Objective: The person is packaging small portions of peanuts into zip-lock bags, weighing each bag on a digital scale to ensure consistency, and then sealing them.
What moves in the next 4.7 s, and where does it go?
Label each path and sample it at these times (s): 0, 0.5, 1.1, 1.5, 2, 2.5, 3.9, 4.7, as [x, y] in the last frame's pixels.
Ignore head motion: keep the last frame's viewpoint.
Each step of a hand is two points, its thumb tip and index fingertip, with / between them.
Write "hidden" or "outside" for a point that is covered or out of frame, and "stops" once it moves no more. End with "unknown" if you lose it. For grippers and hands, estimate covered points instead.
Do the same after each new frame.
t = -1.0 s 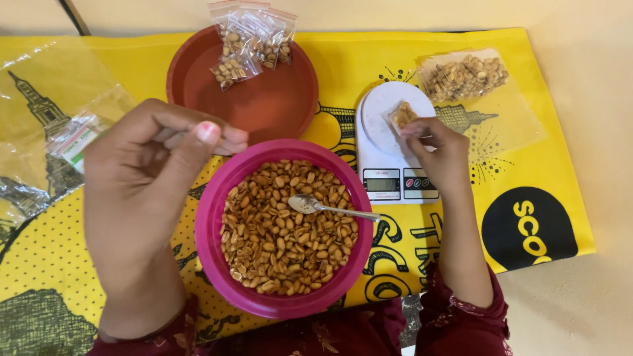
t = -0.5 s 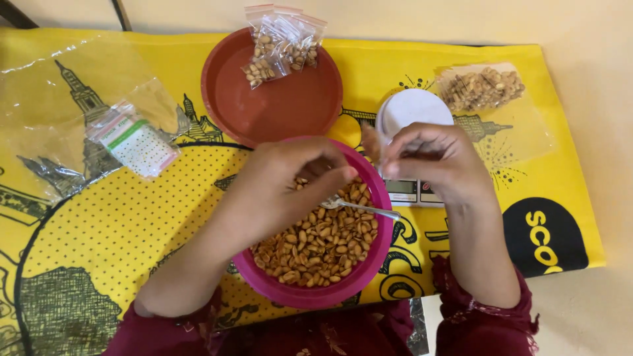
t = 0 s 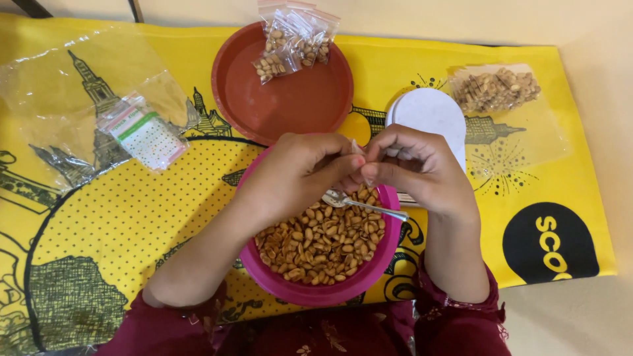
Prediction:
small zip-lock bag of peanuts: [357, 161] [361, 160] [355, 165] [364, 165] [365, 165] [359, 168] [326, 135] [335, 149]
metal spoon: [363, 206] [363, 206] [363, 206] [363, 206] [363, 206] [363, 206] [419, 163] [432, 146]
left hand: [363, 162]/[366, 176] [361, 157]/[355, 181] [374, 184]/[372, 113] [373, 186]/[391, 146] [372, 187]/[389, 144] [376, 204]/[382, 157] [341, 152]/[350, 112] [345, 164]/[363, 133]
right hand: [364, 168]/[369, 164] [367, 158]/[373, 176] [384, 157]/[383, 158] [398, 160]/[391, 152] [391, 169]/[388, 167] [385, 174]/[372, 156] [421, 165]/[432, 141] [453, 134]/[457, 145]

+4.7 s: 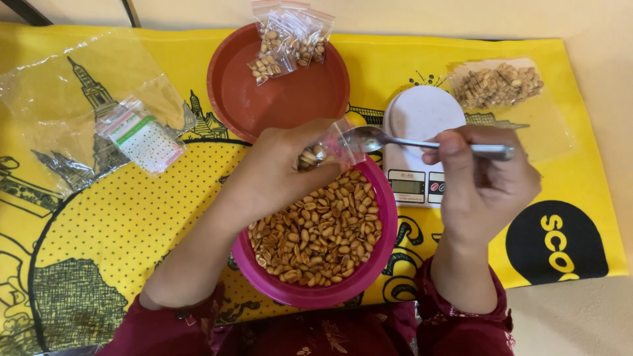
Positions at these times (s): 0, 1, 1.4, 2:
small zip-lock bag of peanuts: [328, 149] [335, 160] stops
metal spoon: [423, 144] [404, 140] [400, 143] [418, 136]
left hand: [339, 164]/[356, 132] [349, 185]/[355, 139] [347, 184]/[357, 147] [350, 181]/[357, 150]
right hand: [447, 132]/[452, 143] [415, 128]/[411, 138] [411, 131]/[403, 141] [435, 117]/[437, 124]

